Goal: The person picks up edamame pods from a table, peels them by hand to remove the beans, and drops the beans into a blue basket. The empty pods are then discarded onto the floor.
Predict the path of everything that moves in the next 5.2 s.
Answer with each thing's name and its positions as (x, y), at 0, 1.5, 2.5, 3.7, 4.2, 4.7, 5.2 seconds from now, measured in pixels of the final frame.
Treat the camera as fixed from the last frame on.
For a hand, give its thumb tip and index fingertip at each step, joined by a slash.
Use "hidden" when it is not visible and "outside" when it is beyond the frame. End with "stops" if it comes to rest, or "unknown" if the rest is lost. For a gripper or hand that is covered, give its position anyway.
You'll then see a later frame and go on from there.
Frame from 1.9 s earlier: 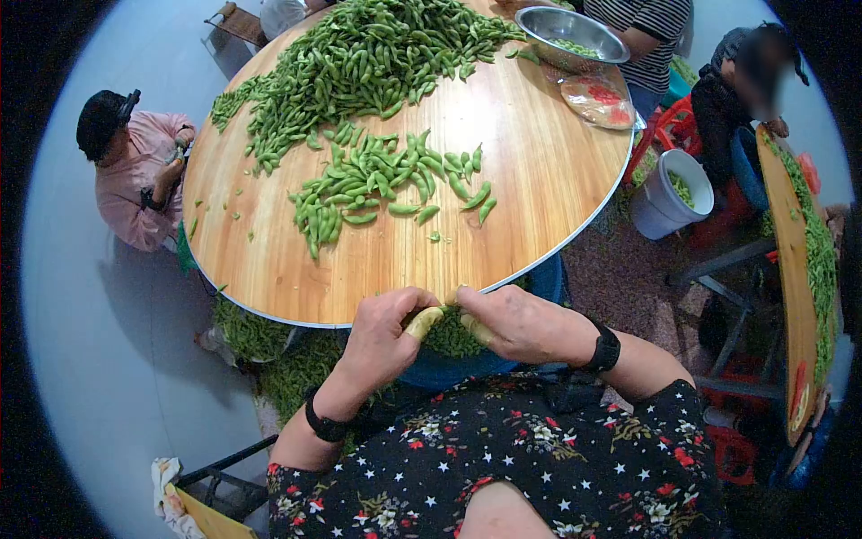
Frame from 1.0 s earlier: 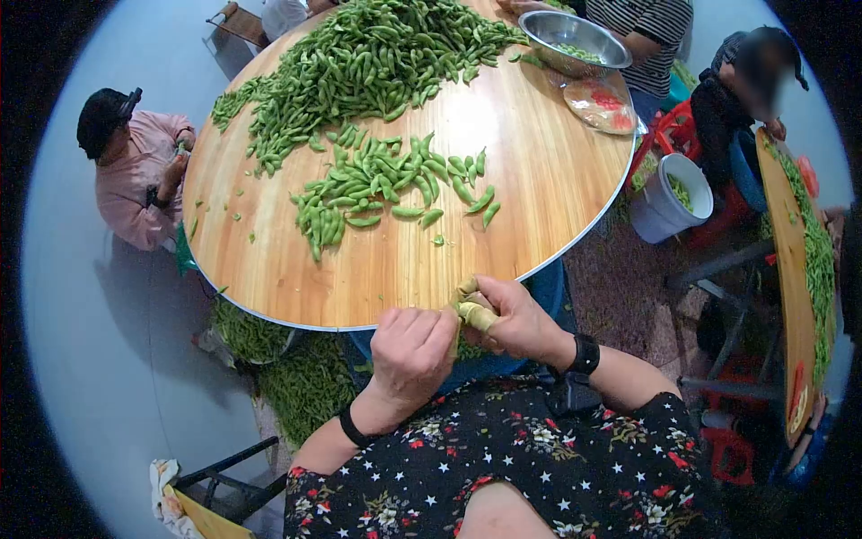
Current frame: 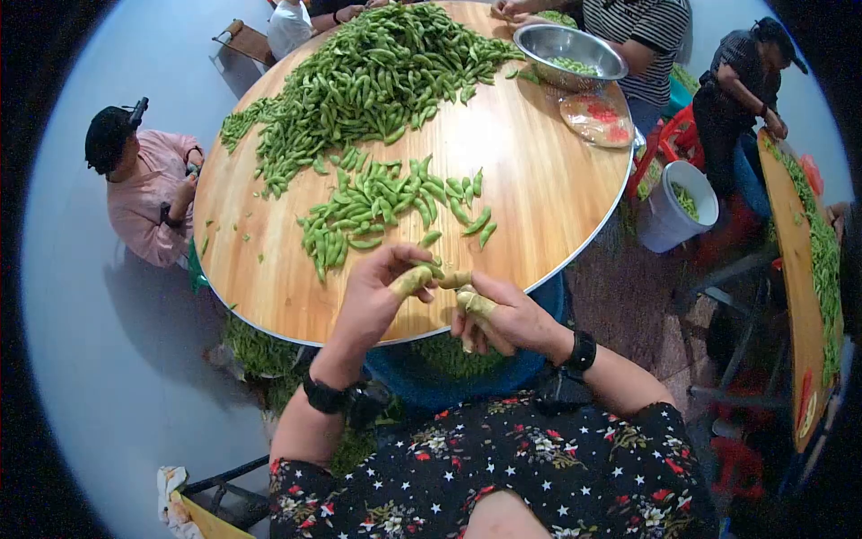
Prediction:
small knife with wooden handle: (488, 327) (489, 346) (479, 314) (452, 263) (451, 298) (454, 307) (458, 310)
green edamame pod: (431, 269) (447, 305) (446, 316) hidden hidden hidden hidden
left hand: (425, 272)/(428, 255) (437, 319)/(437, 303) (433, 332)/(439, 319) (371, 234)/(369, 226) (426, 284)/(426, 267) (423, 294)/(426, 277) (428, 305)/(431, 276)
right hand: (461, 294)/(443, 289) (457, 303)/(445, 312) (463, 319)/(467, 300) (451, 269)/(434, 249) (446, 295)/(435, 282) (450, 304)/(435, 292) (450, 299)/(437, 290)

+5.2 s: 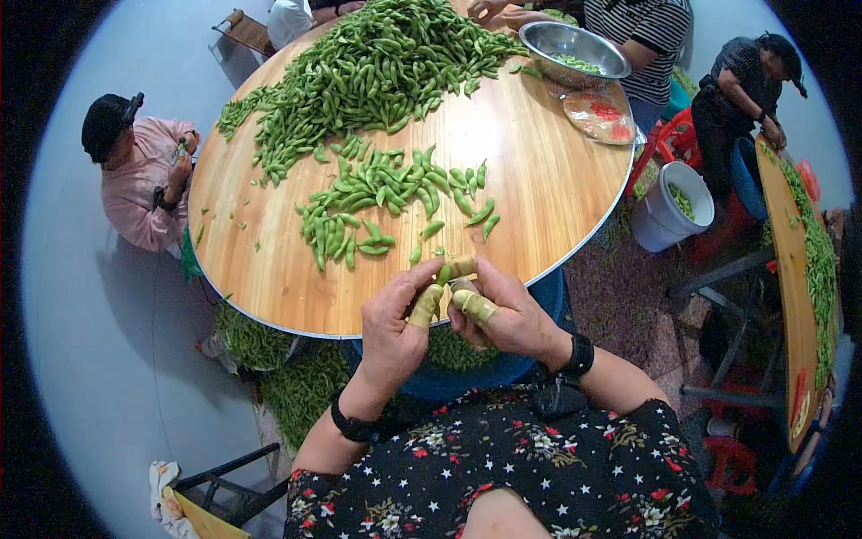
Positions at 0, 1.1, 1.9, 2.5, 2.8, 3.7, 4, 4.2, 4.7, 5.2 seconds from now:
small knife with wooden handle: (465, 299) (477, 278) (494, 300) (477, 279) (492, 288) (478, 304) (509, 339) (504, 339) (481, 317) (481, 322)
green edamame pod: (443, 274) (454, 306) (446, 296) hidden hidden hidden hidden hidden hidden hidden
green edamame pod: (431, 229) (431, 229) (431, 229) (431, 229) (443, 228) (455, 295) (462, 324) (461, 329) (457, 335) hidden
left hand: (433, 294)/(437, 264) (451, 302)/(452, 302) (442, 303)/(445, 306) (398, 299)/(396, 284) (434, 234)/(443, 218) (444, 303)/(439, 295) (446, 336)/(450, 322) (444, 339)/(451, 328) (445, 339)/(448, 325) (372, 338)/(377, 317)
right hand: (457, 288)/(443, 279) (458, 291)/(463, 280) (486, 310)/(481, 301) (469, 261)/(453, 249) (485, 268)/(467, 253) (470, 306)/(465, 298) (475, 321)/(473, 331) (467, 317)/(461, 327) (465, 325)/(461, 318) (469, 348)/(461, 340)

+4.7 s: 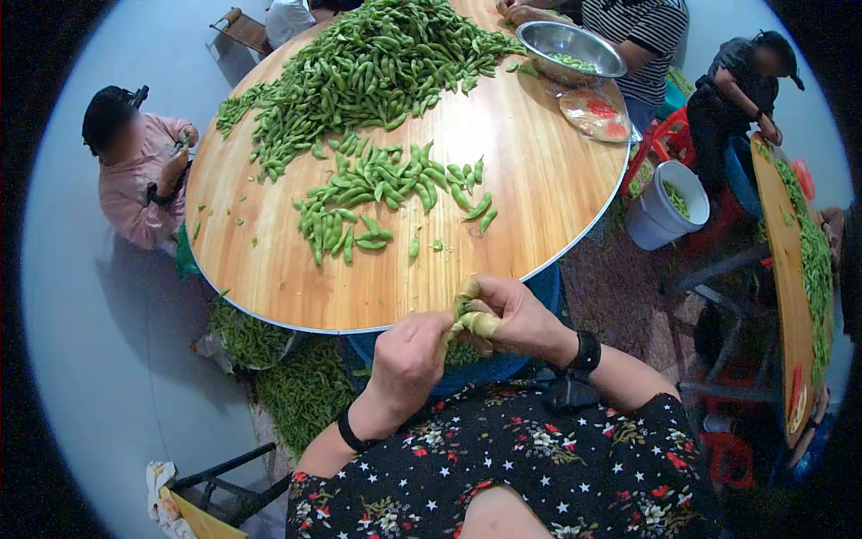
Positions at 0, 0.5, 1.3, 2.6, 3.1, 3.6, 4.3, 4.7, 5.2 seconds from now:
small knife with wooden handle: (480, 309) (480, 315) (480, 324) (453, 285) (467, 279) (469, 280) (466, 289) (475, 327) (467, 284)
green edamame pod: (370, 225) (370, 225) (374, 220) (431, 272) (443, 287) (433, 282) (437, 297) hidden hidden
left hand: (444, 331)/(447, 317) (370, 332)/(375, 311) (360, 225)/(376, 213) (416, 283)/(426, 281) (431, 295)/(433, 289) (419, 290)/(429, 288) (431, 307)/(431, 302) (350, 371)/(349, 357) (379, 251)/(381, 235)
right hand: (464, 317)/(460, 310) (467, 341)/(460, 334) (470, 306)/(453, 313) (446, 286)/(441, 291) (453, 291)/(452, 270) (444, 293)/(452, 275) (448, 299)/(447, 284) (461, 341)/(455, 328) (462, 287)/(447, 279)

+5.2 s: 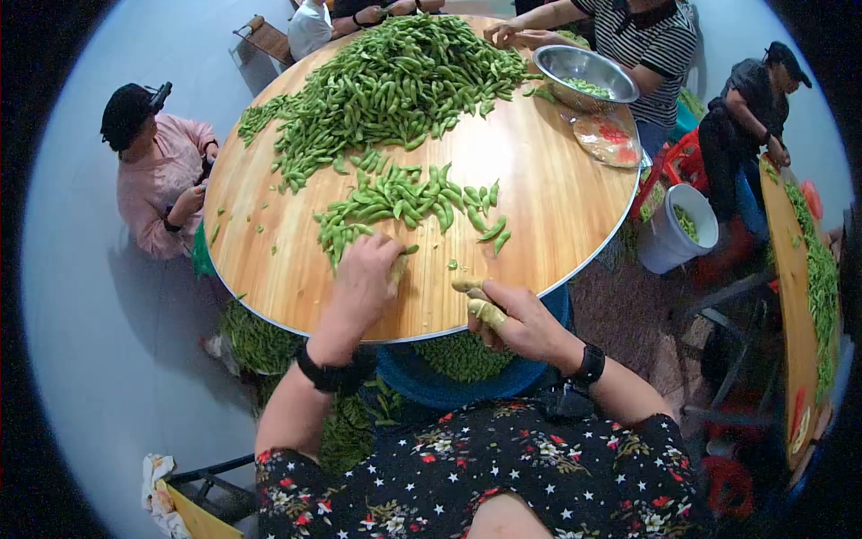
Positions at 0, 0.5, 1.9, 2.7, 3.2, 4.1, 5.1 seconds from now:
small knife with wooden handle: (480, 302) (475, 309) (497, 313) (489, 323) (483, 330) (510, 355) (480, 297)
green edamame pod: (399, 261) (450, 301) (440, 305) (460, 318) (457, 324) (465, 341) (456, 304)
left hand: (396, 266)/(400, 251) (428, 316)/(435, 301) (446, 314)/(447, 304) (447, 326)/(449, 316) (444, 339)/(447, 325) (448, 351)/(457, 339) (445, 323)/(450, 300)
right hand: (475, 305)/(460, 296) (471, 316)/(470, 306) (489, 319)/(488, 309) (475, 332)/(475, 316) (472, 335)/(472, 334) (472, 340)/(469, 353) (459, 304)/(460, 308)

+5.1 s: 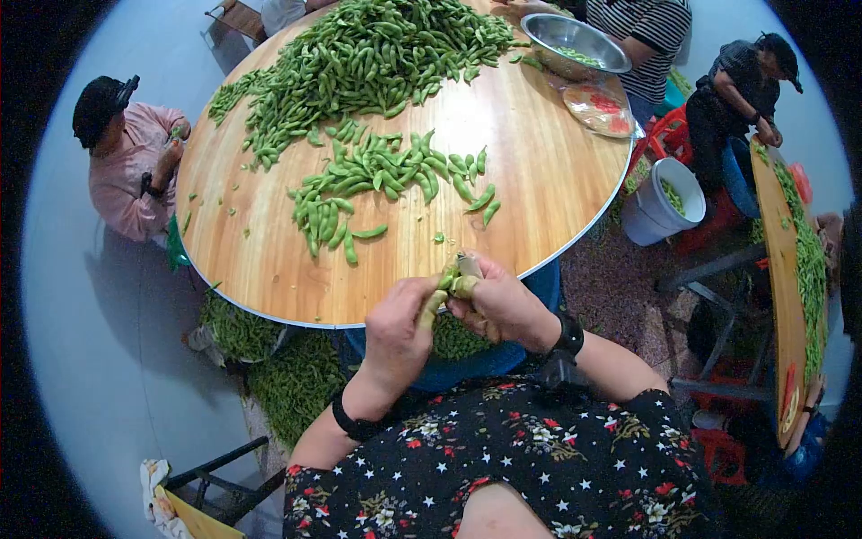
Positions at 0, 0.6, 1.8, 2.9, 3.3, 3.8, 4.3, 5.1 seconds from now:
small knife with wooden handle: (471, 274) (476, 273) (471, 289) (485, 333) (476, 293) hidden hidden (465, 279)
green edamame pod: (369, 232) (369, 232) (444, 272) (446, 288) (450, 290) (454, 311) hidden hidden
left hand: (434, 302)/(440, 278) (437, 302)/(437, 294) (428, 291)/(439, 257) (438, 303)/(439, 292) (433, 296)/(439, 295) (443, 336)/(452, 301) (330, 308)/(324, 293) (431, 271)/(436, 233)
right hand: (449, 282)/(450, 286) (453, 282)/(452, 282) (466, 285)/(445, 270) (456, 292)/(446, 296) (462, 308)/(467, 290) (458, 311)/(466, 296) (471, 335)/(464, 326) (457, 266)/(438, 255)

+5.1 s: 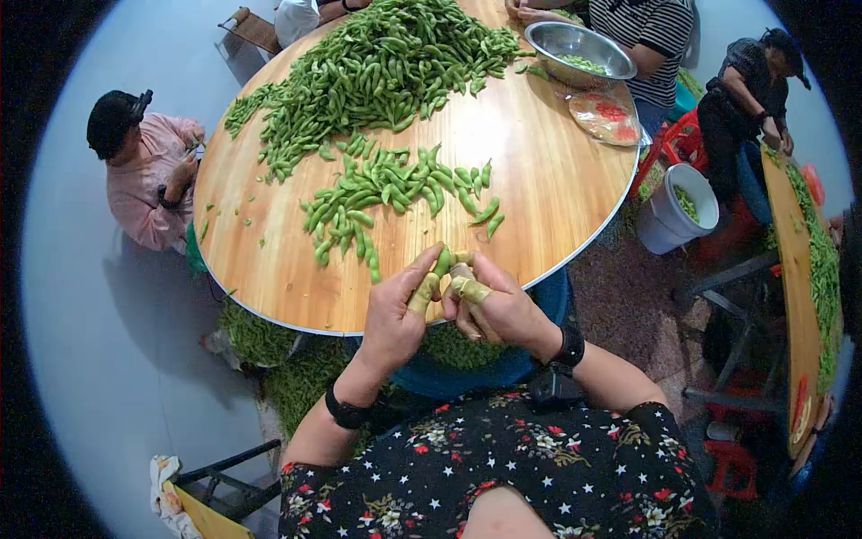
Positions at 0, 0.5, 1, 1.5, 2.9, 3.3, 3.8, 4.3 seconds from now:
small knife with wooden handle: (466, 291) (493, 332) (464, 302) (476, 292) (480, 327) (459, 327) (477, 281) (464, 300)
green edamame pod: (442, 261) (448, 291) (440, 292) (451, 314) hidden hidden hidden hidden
green edamame pod: (373, 267) (373, 267) (373, 267) (373, 267) (401, 267) (435, 301) (429, 288) (434, 275)
left hand: (433, 283)/(438, 246) (437, 305)/(448, 272) (432, 313)/(435, 301) (444, 327)/(446, 313) (408, 284)/(404, 259) (420, 303)/(423, 291) (428, 305)/(430, 279) (423, 296)/(429, 266)
right hand: (457, 278)/(440, 267) (461, 297)/(448, 294) (455, 303)/(450, 298) (457, 309)/(465, 304) (467, 319)/(452, 314) (451, 313)/(437, 315) (472, 280)/(460, 265) (456, 288)/(439, 276)

